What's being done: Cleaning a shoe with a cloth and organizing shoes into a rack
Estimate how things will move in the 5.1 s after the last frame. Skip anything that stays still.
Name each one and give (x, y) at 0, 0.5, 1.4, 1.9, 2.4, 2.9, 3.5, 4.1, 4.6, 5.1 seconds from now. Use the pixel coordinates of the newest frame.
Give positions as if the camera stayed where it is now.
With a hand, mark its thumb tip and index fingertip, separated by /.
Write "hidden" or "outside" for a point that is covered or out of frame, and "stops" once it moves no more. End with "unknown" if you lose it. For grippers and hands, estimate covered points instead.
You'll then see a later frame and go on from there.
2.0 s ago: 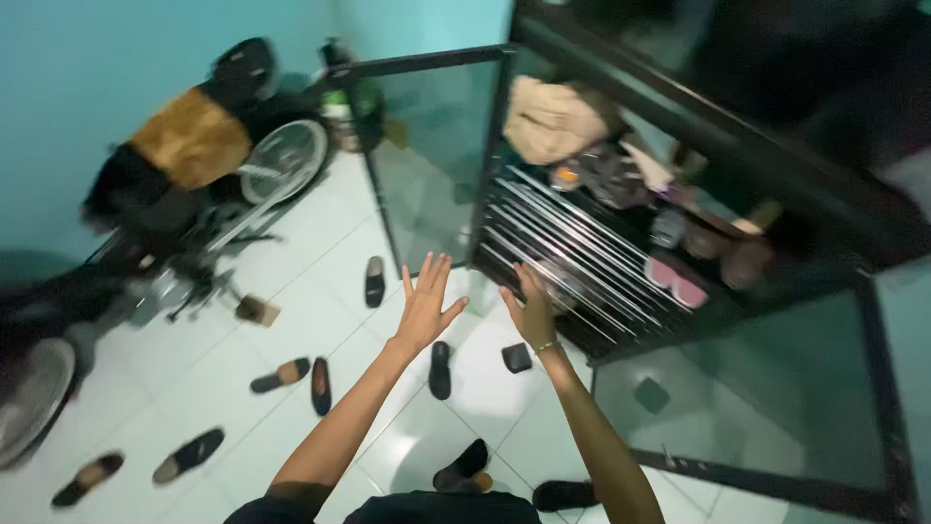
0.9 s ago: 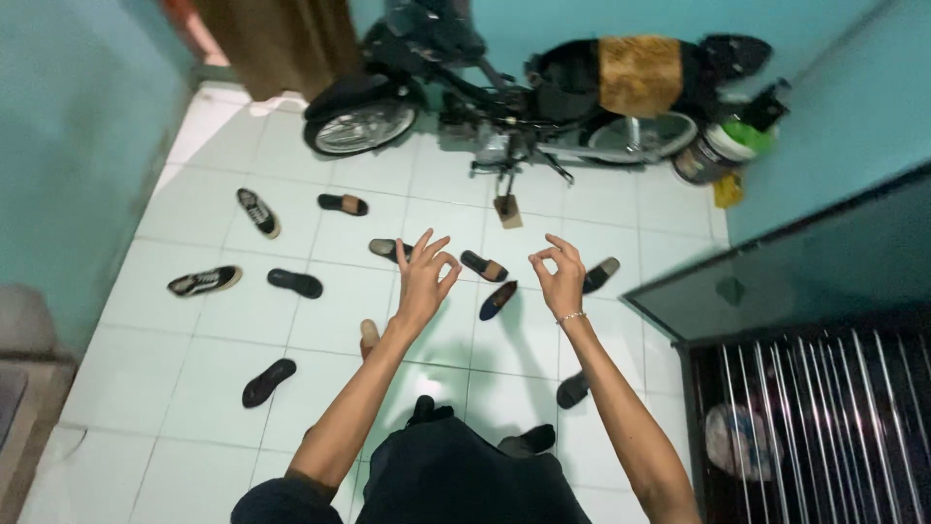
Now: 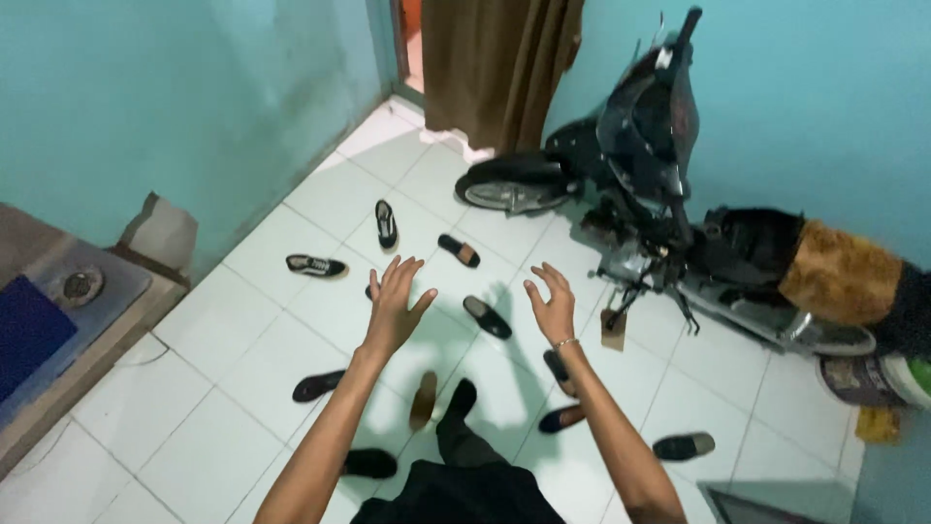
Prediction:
left hand: (435, 293)/(421, 262) (459, 227)/(453, 194) (472, 191)/(501, 175) (380, 286)/(420, 281) (224, 376)/(267, 379) (100, 457)/(138, 469) outside outside outside outside
right hand: (527, 282)/(533, 267) (531, 233)/(540, 221) (507, 236)/(531, 238) (376, 348)/(395, 368) (185, 474)/(196, 506) outside outside outside outside outside

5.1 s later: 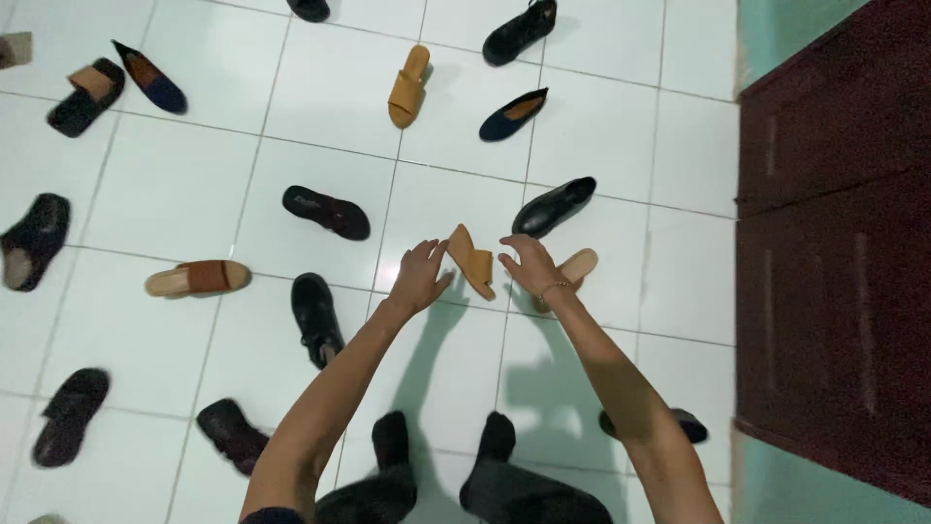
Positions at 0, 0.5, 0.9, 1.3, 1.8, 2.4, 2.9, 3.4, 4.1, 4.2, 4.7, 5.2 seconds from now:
mustard-yellow wedge sandal: (471, 262) (471, 262) (471, 262) (468, 273) (457, 289) (439, 284) (441, 276) (437, 275) (442, 267) (442, 267) (432, 264) (438, 259)
left hand: (449, 278)/(444, 242) (449, 291)/(458, 261) (445, 299)/(454, 270) (442, 311)/(453, 283) (438, 319)/(435, 292) (421, 305)/(417, 280) (407, 299)/(403, 280) (406, 301)/(400, 279) (397, 281)/(392, 265) (396, 280)/(391, 266) (396, 280)/(381, 255) (399, 287)/(385, 256)
right hand: (500, 256)/(502, 242) (488, 271)/(489, 258) (486, 271)/(486, 257) (482, 270)/(485, 263) (442, 278)/(450, 275) (444, 259)/(449, 262) (476, 253)/(470, 246) (476, 265)/(470, 249) (484, 263)/(485, 257) (484, 264)/(485, 258) (477, 255)/(474, 255) (492, 245)/(488, 238)

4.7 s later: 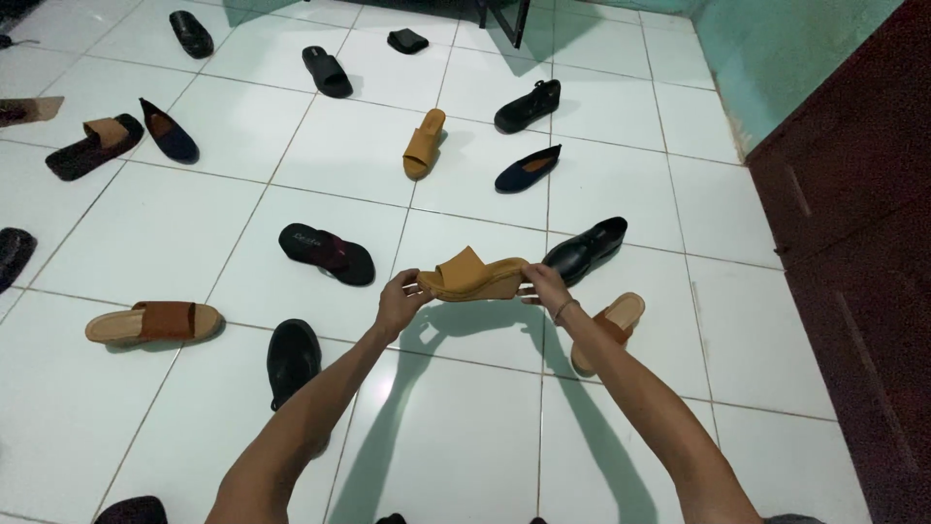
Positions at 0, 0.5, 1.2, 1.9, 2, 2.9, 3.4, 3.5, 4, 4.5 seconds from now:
mustard-yellow wedge sandal: (473, 278) (485, 248) outside hidden hidden hidden hidden hidden outside outside
left hand: (434, 291)/(418, 270) (444, 280)/(427, 251) outside unknown
right hand: (523, 264)/(517, 270) (540, 243)/(534, 244) outside unknown

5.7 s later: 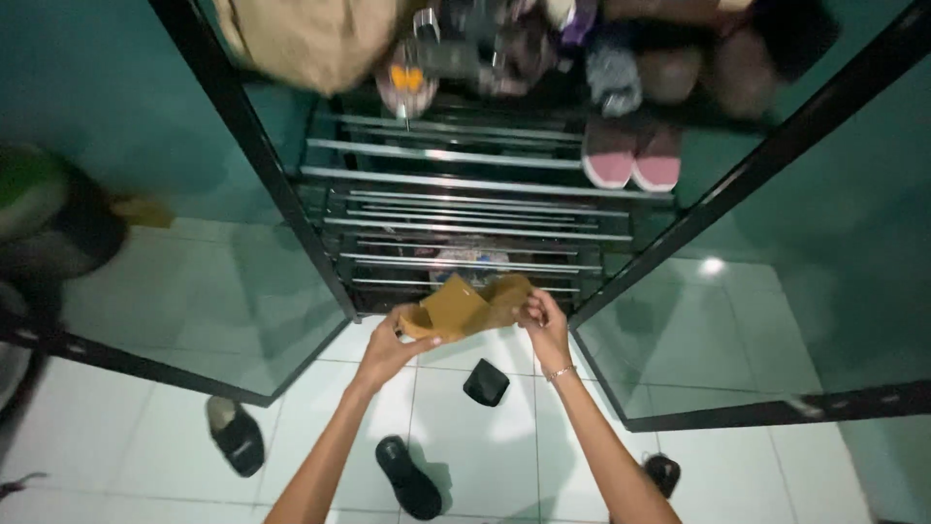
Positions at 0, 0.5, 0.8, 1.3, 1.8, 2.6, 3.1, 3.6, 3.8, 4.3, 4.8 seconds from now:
mustard-yellow wedge sandal: (465, 309) (469, 295) (465, 308) (453, 349) (459, 351) (470, 368) (471, 365) (468, 366) (472, 369) (469, 370) (473, 330)
small dark grey cloth: (486, 383) (486, 383) (486, 383) (515, 384) (508, 379) (464, 329) (476, 322) (465, 319) (452, 324) (494, 320) (538, 271)
left hand: (440, 338)/(423, 306) (446, 324)/(430, 297) (445, 339)/(432, 313) (433, 373)/(426, 339) (428, 374)/(437, 354) (431, 367)/(453, 357) (428, 368)/(452, 359) (426, 370)/(446, 357) (431, 367)/(452, 359) (428, 371)/(440, 357) (460, 370)/(436, 338)
right hand: (517, 309)/(524, 290) (512, 296)/(518, 279) (509, 304)/(515, 288) (513, 377)/(516, 371) (503, 406)/(507, 387) (477, 367)/(464, 350) (490, 360)/(475, 346) (488, 354)/(468, 345) (474, 357)/(452, 351) (514, 352)/(494, 348) (526, 315)/(534, 298)

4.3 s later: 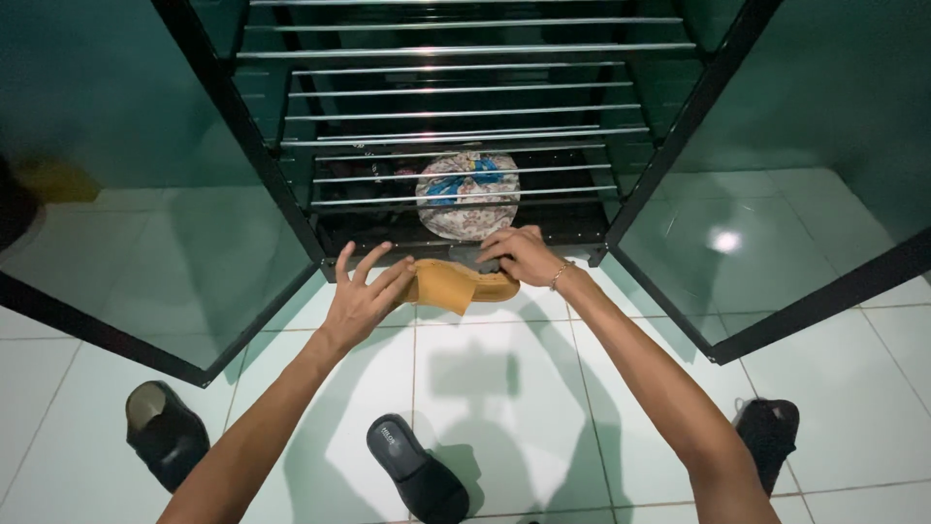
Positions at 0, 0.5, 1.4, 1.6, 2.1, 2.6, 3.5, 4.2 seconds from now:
mustard-yellow wedge sandal: (454, 285) (452, 228) (434, 236) (435, 247) (431, 240) (437, 225) (447, 232) (455, 265)
small dark grey cloth: (479, 258) (523, 185) (469, 218) (477, 226) (493, 206) (449, 237) (450, 235) (480, 241)
left hand: (400, 296)/(412, 268) (440, 283)/(404, 248) (415, 279)/(382, 234) (413, 289)/(392, 243) (422, 287)/(387, 243) (428, 258)/(399, 256) (449, 277)/(413, 235) (405, 293)/(425, 265)
right hand: (509, 263)/(482, 263) (518, 209)/(526, 185) (492, 237)/(478, 217) (493, 244)/(473, 233) (502, 233)/(492, 209) (468, 260)/(458, 233) (468, 256)/(459, 231) (504, 250)/(482, 234)

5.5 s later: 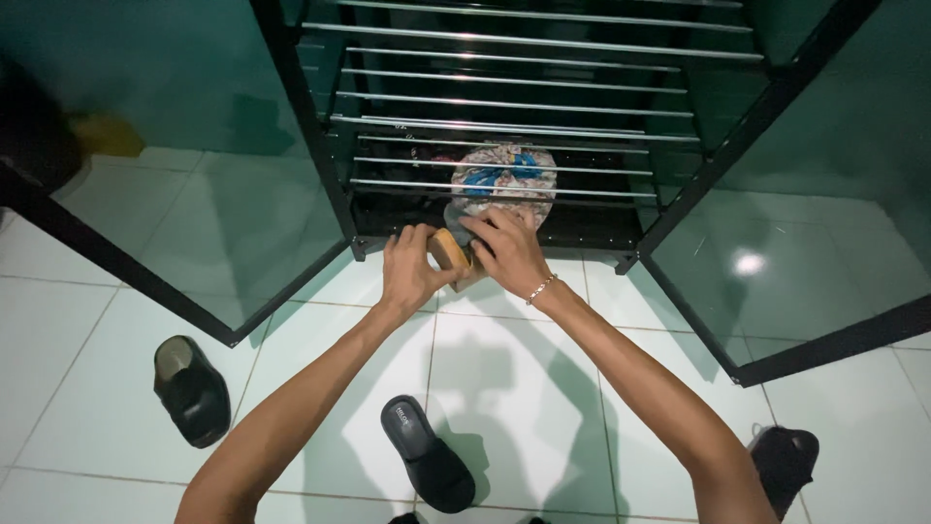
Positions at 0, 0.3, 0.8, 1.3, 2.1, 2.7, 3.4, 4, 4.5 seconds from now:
mustard-yellow wedge sandal: (457, 256) (451, 270) (460, 227) (459, 233) (463, 276) (459, 268) (470, 270) (476, 292) (475, 297)
small dark grey cloth: (458, 221) (446, 238) (466, 249) (463, 240) (468, 252) (487, 250) (503, 246) (483, 256) (492, 272)
left hand: (463, 274)/(437, 231) (457, 269)/(437, 221) (442, 246)/(417, 230) (457, 268)/(429, 229) (414, 296)/(434, 278) (420, 300)/(429, 272) (420, 292)/(440, 256) (411, 304)/(449, 276) (398, 296)/(439, 272)
right hand: (476, 244)/(464, 222) (471, 256)/(452, 230) (480, 272)/(468, 251) (481, 263)/(474, 239) (490, 261)/(469, 246) (501, 271)/(482, 242) (516, 259)/(498, 242) (496, 263)/(478, 241) (516, 274)/(489, 267)

